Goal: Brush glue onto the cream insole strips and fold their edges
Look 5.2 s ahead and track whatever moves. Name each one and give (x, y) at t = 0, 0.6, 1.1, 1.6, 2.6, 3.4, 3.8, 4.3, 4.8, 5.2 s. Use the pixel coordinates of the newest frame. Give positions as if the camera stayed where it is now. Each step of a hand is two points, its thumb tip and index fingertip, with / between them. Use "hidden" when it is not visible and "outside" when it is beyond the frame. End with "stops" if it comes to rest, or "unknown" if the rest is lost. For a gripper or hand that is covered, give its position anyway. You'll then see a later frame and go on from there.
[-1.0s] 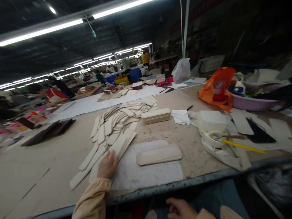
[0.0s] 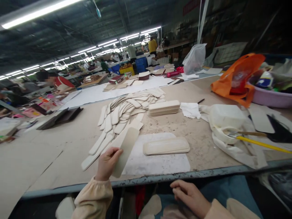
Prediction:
cream insole strip: (125, 151) (167, 172) (165, 143) (164, 141) (166, 141) (167, 140) (169, 139) (182, 148) (188, 152) (184, 149)
beige insole backing strip: (166, 145) (166, 145) (166, 145) (166, 145) (166, 145) (167, 145) (168, 144) (181, 153) (187, 157) (182, 154)
left hand: (122, 151)/(121, 152) (152, 177)/(151, 183) (148, 147)/(143, 145) (149, 144)/(144, 143) (152, 143)/(148, 141) (151, 143)/(148, 140) (152, 145)/(148, 144) (164, 156)/(160, 157) (168, 160)/(166, 162) (163, 158)/(160, 154)
right hand: (174, 188)/(171, 185) (187, 160)/(187, 163) (184, 142)/(188, 147) (182, 138)/(185, 141) (182, 138)/(185, 138) (182, 138)/(185, 134) (185, 135)/(185, 135) (197, 134)/(196, 136) (199, 135)/(199, 137) (197, 138)/(198, 137)

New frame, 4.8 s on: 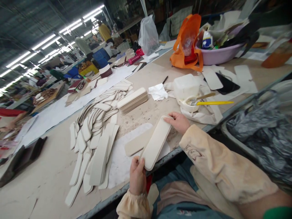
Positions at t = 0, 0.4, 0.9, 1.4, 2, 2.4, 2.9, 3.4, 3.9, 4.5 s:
cream insole strip: (156, 142) (153, 141) (139, 146) (140, 144) (159, 157) (160, 158) (160, 165) (161, 153) (162, 153) (162, 151)
beige insole backing strip: (159, 145) (155, 145) (138, 150) (139, 149) (163, 158) (164, 159) (164, 165) (165, 154) (167, 153) (167, 152)
left hand: (143, 158)/(143, 160) (138, 158)/(135, 155) (125, 137)/(128, 131) (126, 132)/(135, 130) (144, 138)/(163, 142) (149, 138)/(165, 142) (147, 138)/(157, 140) unknown
right hand: (164, 119)/(167, 120) (164, 122)/(166, 120) (156, 156)/(152, 151) (155, 155)/(153, 150) (157, 133)/(154, 128) (158, 132)/(159, 131) (158, 138)/(160, 139) (159, 134)/(161, 133) (161, 134)/(160, 131) (161, 133)/(160, 130)

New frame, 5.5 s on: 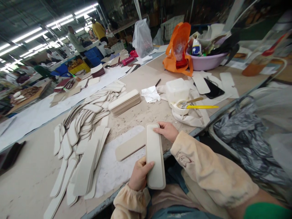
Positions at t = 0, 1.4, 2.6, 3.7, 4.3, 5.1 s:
cream insole strip: (155, 156) (139, 145) (142, 153) (139, 156) (140, 156) (141, 155)
beige insole backing strip: (160, 156) (140, 149) (143, 156) (132, 167) (140, 161) (142, 159)
left hand: (154, 162)/(156, 157) (125, 168)/(125, 163) (125, 176)/(127, 172) (124, 179)/(127, 177) stops
right hand: (153, 130)/(152, 127) (151, 133)/(153, 127) (139, 169)/(135, 166) (136, 164)/(136, 166) (134, 175)/(134, 176) (133, 175)/(136, 176)

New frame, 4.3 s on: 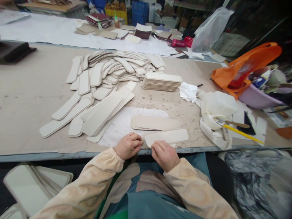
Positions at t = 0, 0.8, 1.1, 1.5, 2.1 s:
left hand: (141, 146)/(143, 145) (140, 145)/(143, 145) (140, 146)/(147, 142) (143, 143)/(150, 142) (143, 143)/(150, 142)
right hand: (154, 148)/(152, 149) (150, 148)/(150, 150) (150, 147)/(149, 147) (151, 154)/(156, 137) (186, 136)/(189, 128)

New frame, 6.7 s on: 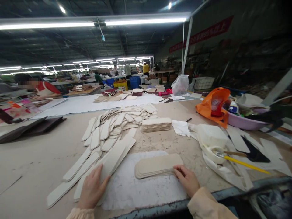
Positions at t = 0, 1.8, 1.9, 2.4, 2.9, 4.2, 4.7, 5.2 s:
yellow-handled glue brush: (243, 164) (243, 164) (242, 162) (249, 163) (243, 155) (240, 148) (186, 158) (151, 161)
left hand: (108, 174)/(103, 164) (150, 173)/(148, 162) (149, 172)/(149, 163) (145, 176)/(145, 167) (141, 179)/(144, 170) (142, 178)/(144, 172) (138, 177)/(140, 175) (138, 177)/(139, 175)
right hand: (176, 170)/(174, 170) (246, 166)/(248, 170) (245, 163)/(248, 166) (242, 158)/(240, 159) (239, 151)/(238, 154) (235, 144)/(236, 147) (186, 155)/(186, 155) (150, 158)/(151, 160)

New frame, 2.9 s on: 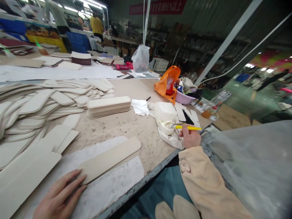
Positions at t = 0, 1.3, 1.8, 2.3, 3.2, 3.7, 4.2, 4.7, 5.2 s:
yellow-handled glue brush: (186, 127) (185, 122) (142, 145) (94, 162) (144, 139) (125, 151) (104, 165) (143, 145) (155, 138)
left hand: (82, 191)/(86, 177) (82, 191)/(86, 179) (72, 194)/(77, 189) (73, 194)/(77, 189) (76, 192)/(80, 187) (74, 193)/(78, 190) (75, 193)/(78, 190) (76, 192)/(79, 189) (78, 190)/(81, 187)
right hand: (185, 125)/(183, 126) (183, 119)/(182, 121) (142, 143)/(142, 142) (91, 161)/(95, 161) (140, 137)/(142, 138) (121, 150)/(125, 148) (101, 164)/(104, 165) (140, 142)/(142, 143) (153, 136)/(154, 136)

